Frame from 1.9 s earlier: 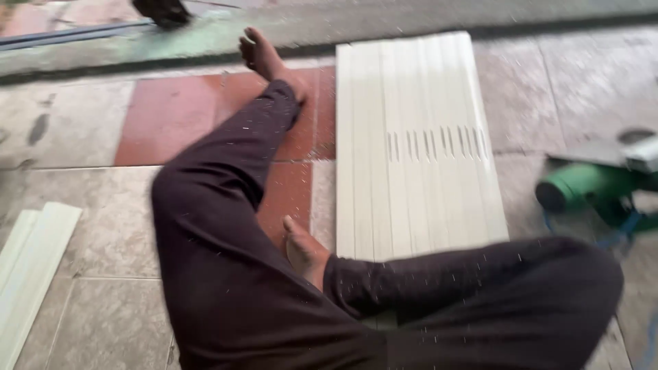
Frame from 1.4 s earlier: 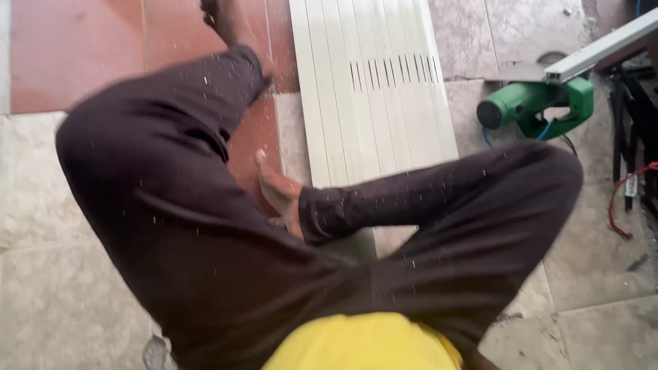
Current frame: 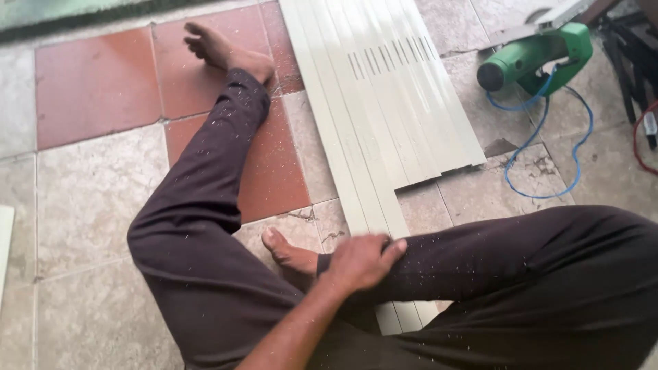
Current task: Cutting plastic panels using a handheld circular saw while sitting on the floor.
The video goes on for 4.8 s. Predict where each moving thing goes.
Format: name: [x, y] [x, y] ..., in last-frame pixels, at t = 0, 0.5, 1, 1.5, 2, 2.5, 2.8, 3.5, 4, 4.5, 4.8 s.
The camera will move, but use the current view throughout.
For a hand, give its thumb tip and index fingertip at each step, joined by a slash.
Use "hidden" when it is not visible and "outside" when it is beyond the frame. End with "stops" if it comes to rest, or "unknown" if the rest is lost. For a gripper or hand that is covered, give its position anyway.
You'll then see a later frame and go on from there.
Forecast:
green circular saw with white guide bar: [540, 57] [540, 57] [540, 57] [540, 57] [540, 57] [535, 28] [551, 10] [392, 87] [385, 84] stops
left hand: [249, 85]/[250, 84] [344, 229]/[307, 197] [350, 211]/[307, 188] [348, 212]/[306, 182] [332, 204]/[312, 179] [323, 224]/[305, 199] [311, 182]/[302, 169] [285, 173]/[275, 169] [296, 175]/[272, 168] stops
right hand: [467, 202]/[448, 202] [535, 128]/[530, 126] [409, 146]/[446, 113] [433, 124]/[462, 107] [636, 45]/[598, 60] [600, 16]/[577, 10] outside [381, 88]/[373, 45] [375, 77]/[379, 46] [385, 19]/[369, 57] [385, 23]/[371, 63]

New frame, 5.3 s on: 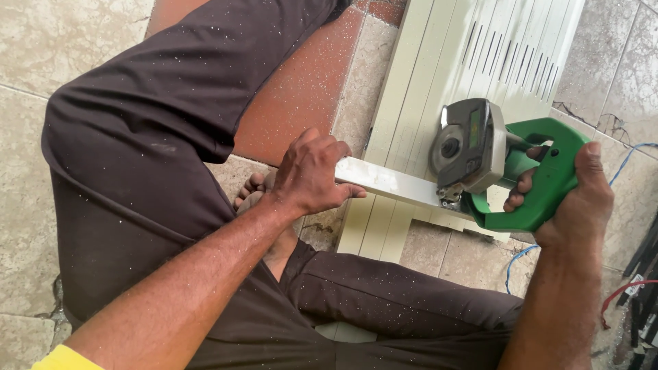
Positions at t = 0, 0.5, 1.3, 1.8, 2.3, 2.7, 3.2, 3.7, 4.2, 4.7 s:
green circular saw with white guide bar: [509, 159] [507, 159] [507, 160] [510, 157] [508, 152] [509, 156] [502, 165] [496, 172] [490, 172] [497, 162]
left hand: [365, 198]/[342, 160] [364, 197]/[341, 159] [366, 198]/[342, 160] [367, 194]/[344, 157] [366, 189]/[343, 154] [366, 194]/[343, 156] [362, 201]/[340, 162] [358, 209]/[337, 171] [355, 209]/[334, 173] [356, 205]/[334, 167]
right hand: [603, 145]/[537, 151] [601, 144]/[534, 153] [598, 149]/[538, 159] [601, 146]/[536, 153] [601, 141]/[535, 151] [599, 147]/[540, 157] [591, 159]/[531, 166] [581, 166]/[522, 172] [571, 168]/[515, 173] [588, 148]/[526, 156]

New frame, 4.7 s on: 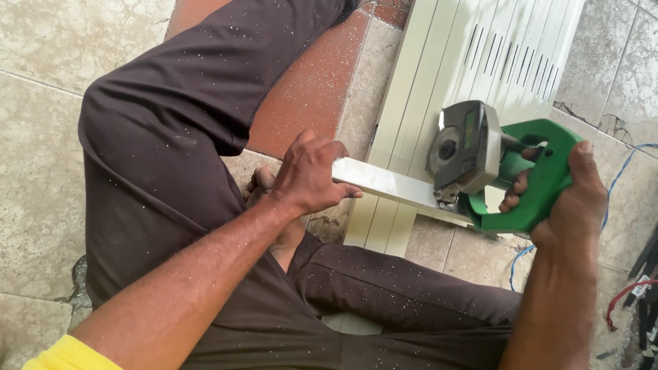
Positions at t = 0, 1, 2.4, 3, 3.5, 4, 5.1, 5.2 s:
green circular saw with white guide bar: [503, 160] [495, 158] [494, 160] [487, 170] [492, 169] [479, 153] stops
left hand: [363, 200]/[341, 162] [360, 193]/[338, 156] [357, 192]/[334, 158] [353, 202]/[331, 166] [356, 202]/[334, 166] [346, 191]/[324, 155] [347, 185]/[322, 153] [347, 185]/[323, 153]
right hand: [592, 145]/[531, 153] [580, 142]/[526, 155] [576, 146]/[521, 156] [565, 161]/[509, 169] [577, 156]/[519, 162] [565, 135]/[508, 148] stops

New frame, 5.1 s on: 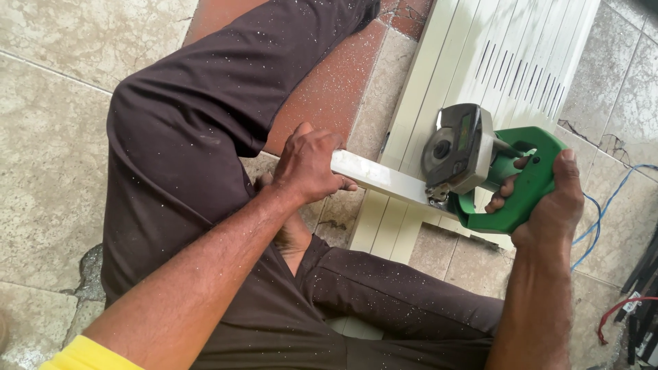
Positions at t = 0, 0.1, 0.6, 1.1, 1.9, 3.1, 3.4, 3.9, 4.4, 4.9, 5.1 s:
green circular saw with white guide bar: [492, 163] [494, 163] [495, 160] [491, 169] [478, 180] [481, 165] [481, 164] [480, 160] [477, 162] [468, 172] [469, 173]
left hand: [358, 191]/[336, 157] [359, 191]/[336, 157] [357, 183]/[337, 152] [356, 195]/[334, 160] [345, 202]/[328, 164] [346, 190]/[324, 156] [346, 187]/[324, 155] [346, 182]/[322, 151] [345, 186]/[320, 154] [338, 196]/[316, 160] [337, 197]/[316, 161]
right hand: [576, 153]/[523, 164] [576, 152]/[523, 161] [578, 149]/[523, 159] [571, 162]/[519, 169] [555, 174]/[503, 179] [563, 151]/[511, 162] [562, 151]/[512, 161] [563, 148]/[511, 157] [559, 152]/[509, 163] [546, 166]/[495, 172] [545, 167]/[495, 173]

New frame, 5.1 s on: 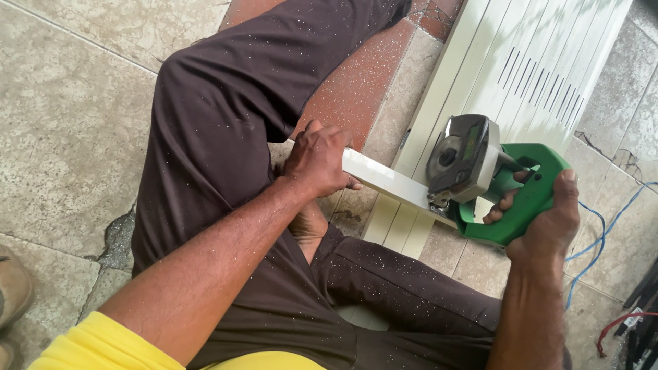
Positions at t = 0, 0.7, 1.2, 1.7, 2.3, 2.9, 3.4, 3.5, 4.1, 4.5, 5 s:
green circular saw with white guide bar: [497, 175] [495, 169] [488, 168] [491, 165] [490, 163] [492, 158] [490, 156] [489, 157] [478, 171] [475, 175] [487, 175]
left hand: [359, 190]/[341, 153] [355, 182]/[337, 145] [351, 179]/[333, 143] [350, 178]/[333, 142] [349, 175]/[336, 136] [343, 159]/[335, 128] [345, 161]/[335, 130] [346, 164]/[334, 130] [340, 182]/[326, 145] [334, 182]/[325, 150] [350, 183]/[334, 150]
right hand: [576, 174]/[522, 177] [584, 163]/[525, 168] [573, 162]/[516, 167] [574, 161]/[517, 167] [572, 159]/[518, 166] [575, 160]/[517, 161] [571, 161]/[517, 163] [571, 161]/[517, 164] [554, 171]/[503, 173] [548, 176]/[497, 178] [569, 172]/[515, 175]

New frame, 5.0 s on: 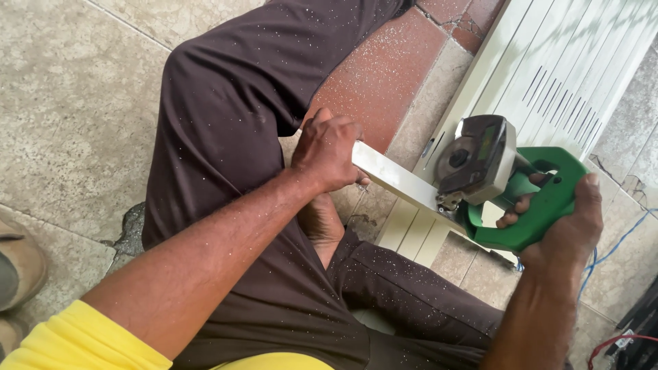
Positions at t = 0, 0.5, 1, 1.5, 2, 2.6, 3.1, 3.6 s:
green circular saw with white guide bar: [511, 178] [517, 175] [517, 175] [520, 170] [523, 167] [519, 172] [507, 181] [504, 185]
left hand: [367, 179]/[353, 144] [375, 179]/[359, 142] [373, 178]/[358, 141] [374, 170]/[362, 136] [378, 169]/[364, 133] [373, 169]/[363, 137] [368, 182]/[356, 146] [363, 183]/[353, 148]
right hand: [598, 180]/[539, 179] [605, 175]/[544, 178] [602, 176]/[547, 180] [604, 173]/[549, 175] [606, 177]/[549, 173] [599, 180]/[546, 177] [584, 187]/[532, 183] [578, 191]/[527, 188]

